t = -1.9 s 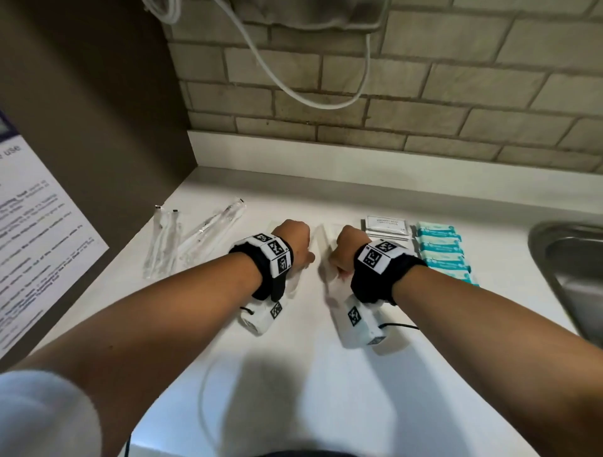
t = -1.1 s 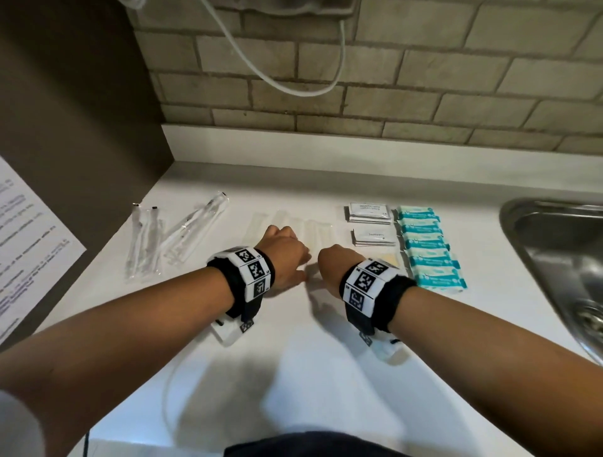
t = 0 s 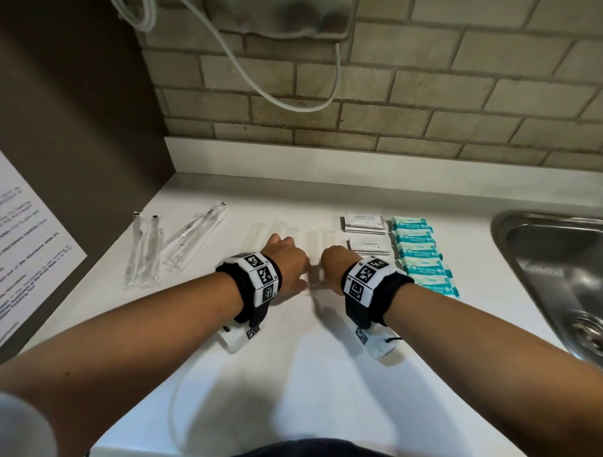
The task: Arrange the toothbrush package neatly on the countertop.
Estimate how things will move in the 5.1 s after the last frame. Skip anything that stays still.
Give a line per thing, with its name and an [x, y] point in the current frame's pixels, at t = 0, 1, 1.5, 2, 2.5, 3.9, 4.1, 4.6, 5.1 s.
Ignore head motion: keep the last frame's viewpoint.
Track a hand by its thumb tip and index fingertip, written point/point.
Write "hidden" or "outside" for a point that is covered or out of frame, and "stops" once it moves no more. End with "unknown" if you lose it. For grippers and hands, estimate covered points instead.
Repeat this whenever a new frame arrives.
translucent wrapped comb: [274, 242] [272, 248] [274, 254] [275, 256] [278, 259] [277, 253] stops
left hand: [306, 283]/[300, 279] [273, 251]/[284, 240] [272, 278]/[264, 265] [284, 279]/[275, 265] [284, 280]/[279, 261] [317, 285]/[311, 267] [317, 285]/[310, 265] [316, 284]/[309, 262] [282, 262]/[279, 240]
right hand: [320, 280]/[328, 274] [300, 270]/[293, 245] [284, 274]/[290, 262] [289, 272]/[294, 264] [291, 272]/[295, 267] [307, 286]/[326, 269] [310, 283]/[326, 270] [315, 282]/[327, 270] [305, 269]/[305, 253]

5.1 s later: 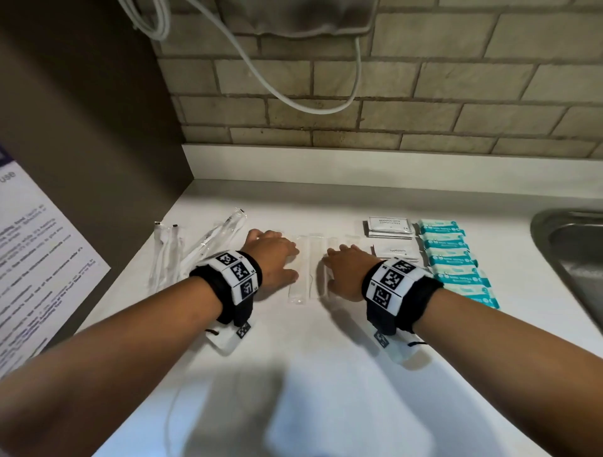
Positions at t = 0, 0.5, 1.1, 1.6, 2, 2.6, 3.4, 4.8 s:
clear-wrapped toothbrush: [215, 241] [215, 241] [215, 241] [215, 241] [215, 241] [204, 244] [226, 256] hidden
clear-wrapped toothbrush: [222, 243] [222, 243] [222, 243] [222, 243] [222, 243] [209, 246] [244, 253] hidden
translucent wrapped comb: [272, 251] [272, 251] [265, 263] [279, 268] [278, 268] [273, 252] stops
left hand: [304, 272]/[300, 248] [302, 288]/[297, 263] [262, 275]/[262, 270] [282, 279]/[283, 261] [281, 282]/[281, 266] [199, 243]/[199, 241] [228, 276]/[225, 267] [171, 259]/[158, 247]
right hand: [329, 279]/[327, 262] [309, 286]/[315, 272] [293, 285]/[299, 269] [292, 287]/[298, 275] [293, 288]/[297, 278] [215, 278]/[206, 252] [243, 278]/[249, 274] [183, 263]/[185, 249]

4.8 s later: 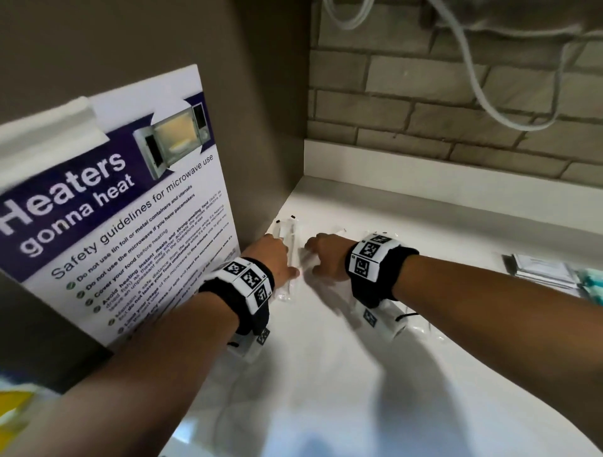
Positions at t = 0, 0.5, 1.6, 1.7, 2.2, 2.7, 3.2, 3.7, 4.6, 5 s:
clear-wrapped toothbrush: [276, 247] [283, 242] [309, 251] [309, 250] [306, 253] [304, 251] [300, 246] [304, 243] stops
clear-wrapped toothbrush: [289, 258] [295, 243] [322, 259] [322, 258] [321, 260] [321, 258] [319, 256] [326, 254] stops
clear-wrapped toothbrush: [325, 256] [322, 256] [342, 258] [343, 256] [344, 252] [344, 252] [344, 252] [345, 257] [342, 262] [342, 263]
left hand: [301, 262]/[282, 245] [293, 258]/[288, 235] [325, 271]/[318, 248] [327, 270]/[319, 247] [309, 258]/[305, 238] [305, 259]/[301, 236] [302, 254]/[298, 232] [320, 264]/[323, 235] [340, 281]/[345, 248] [342, 289]/[347, 258]
right hand: [312, 268]/[309, 252] [324, 267]/[331, 260] [327, 294]/[341, 290] [328, 294]/[341, 291] [318, 278]/[325, 257] [319, 291]/[326, 267] [312, 299]/[324, 266] [332, 292]/[345, 262] [351, 297]/[363, 277] [355, 309]/[357, 293]

